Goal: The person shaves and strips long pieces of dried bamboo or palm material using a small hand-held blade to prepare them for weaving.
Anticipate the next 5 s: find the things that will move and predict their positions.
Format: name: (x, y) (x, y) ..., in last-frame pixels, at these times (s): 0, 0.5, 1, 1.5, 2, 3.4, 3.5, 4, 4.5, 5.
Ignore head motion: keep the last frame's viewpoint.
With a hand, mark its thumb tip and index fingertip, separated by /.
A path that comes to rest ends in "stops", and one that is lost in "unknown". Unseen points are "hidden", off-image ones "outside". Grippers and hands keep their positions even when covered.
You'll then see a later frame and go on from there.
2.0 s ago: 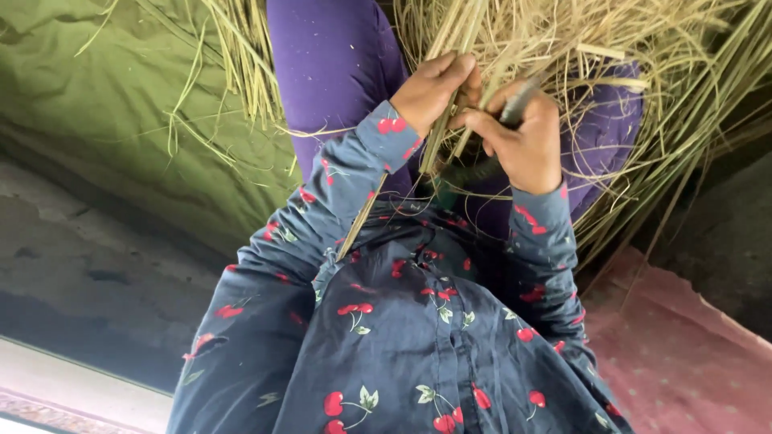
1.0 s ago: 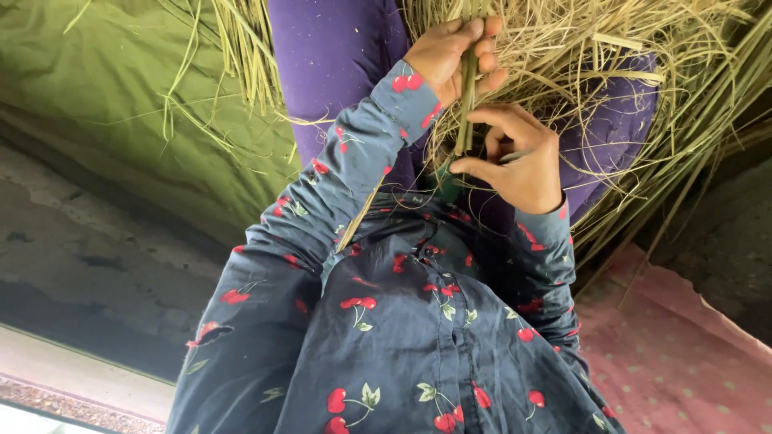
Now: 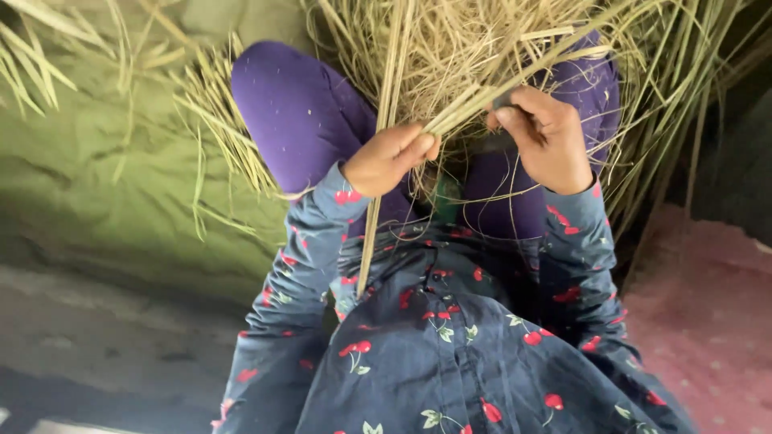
small knife with dark handle: (503, 104) (510, 103) (521, 102) (524, 101) (559, 99) (485, 143) (481, 152) (467, 178) (504, 122) (506, 106)
bundle of dried bamboo strips: (464, 108) (478, 121) (492, 120) (482, 115) (483, 110) (417, 83) (417, 82) (415, 84) (439, 97) (464, 120)
left hand: (430, 138)/(438, 148) (442, 141)/(442, 143) (462, 128)/(440, 141) (447, 131)/(431, 116) (447, 134)/(437, 158) (402, 69)/(426, 60) (404, 67)/(426, 57) (408, 69)/(429, 64) (424, 126)/(430, 133) (432, 139)/(432, 124)
right hand: (500, 112)/(494, 120) (528, 103)/(512, 150) (541, 99)/(520, 148) (512, 104)/(516, 107) (514, 93)/(533, 92) (448, 161)/(453, 146) (450, 161)/(453, 150) (434, 185)/(446, 163) (507, 117)/(497, 111) (523, 103)/(501, 139)

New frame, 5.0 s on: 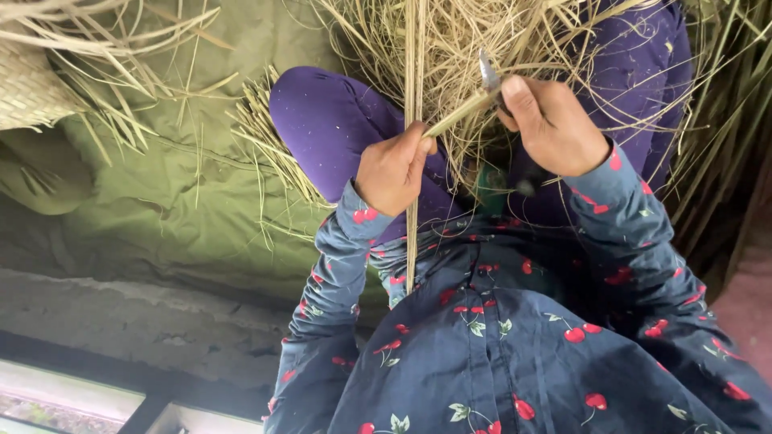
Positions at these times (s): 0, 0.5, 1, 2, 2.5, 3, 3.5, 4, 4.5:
small knife with dark handle: (497, 92) (511, 122) (492, 84) (462, 106) (447, 115) (460, 74) (451, 189) (447, 197) (493, 80)
bundle of dried bamboo strips: (456, 117) (448, 130) (441, 137) (371, 92) (393, 139) (411, 134) (416, 127) (417, 131) (422, 125)
left hand: (428, 142)/(426, 128) (434, 139)/(438, 133) (428, 143)/(423, 142) (377, 128)/(387, 118) (397, 151)/(407, 151) (417, 126)/(433, 117) (419, 104)/(434, 88) (423, 123)/(435, 97) (425, 144)/(437, 122)
right hand: (510, 85)/(505, 125) (510, 95)/(495, 137) (494, 89)/(501, 111) (436, 135)/(446, 118) (425, 136)/(427, 134) (431, 79)/(434, 72) (415, 212)/(420, 172) (415, 221)/(417, 173) (456, 89)/(450, 85)

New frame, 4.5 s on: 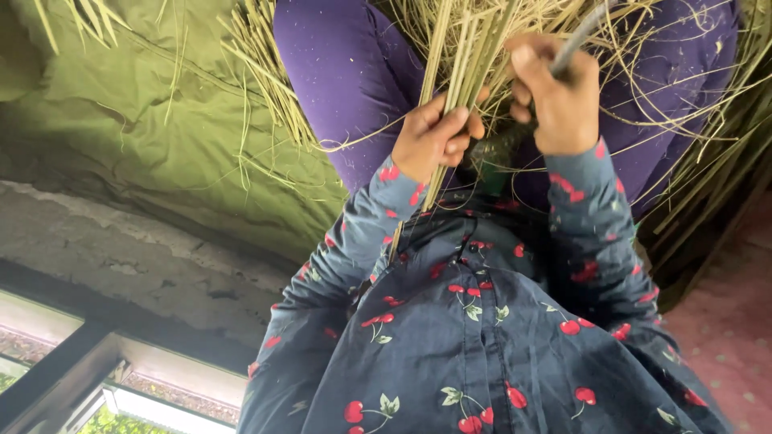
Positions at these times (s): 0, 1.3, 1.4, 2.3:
small knife with dark handle: (564, 58) (541, 104) (547, 112) (548, 142)
bundle of dried bamboo strips: (463, 92) (482, 96) (480, 94) (471, 115)
left hand: (462, 114)/(480, 91) (427, 143)/(448, 118) (427, 141)/(448, 118) (438, 110)/(464, 96)
right hand: (519, 58)/(512, 51) (537, 78)/(513, 85) (543, 78)/(513, 91) (564, 84)/(526, 119)

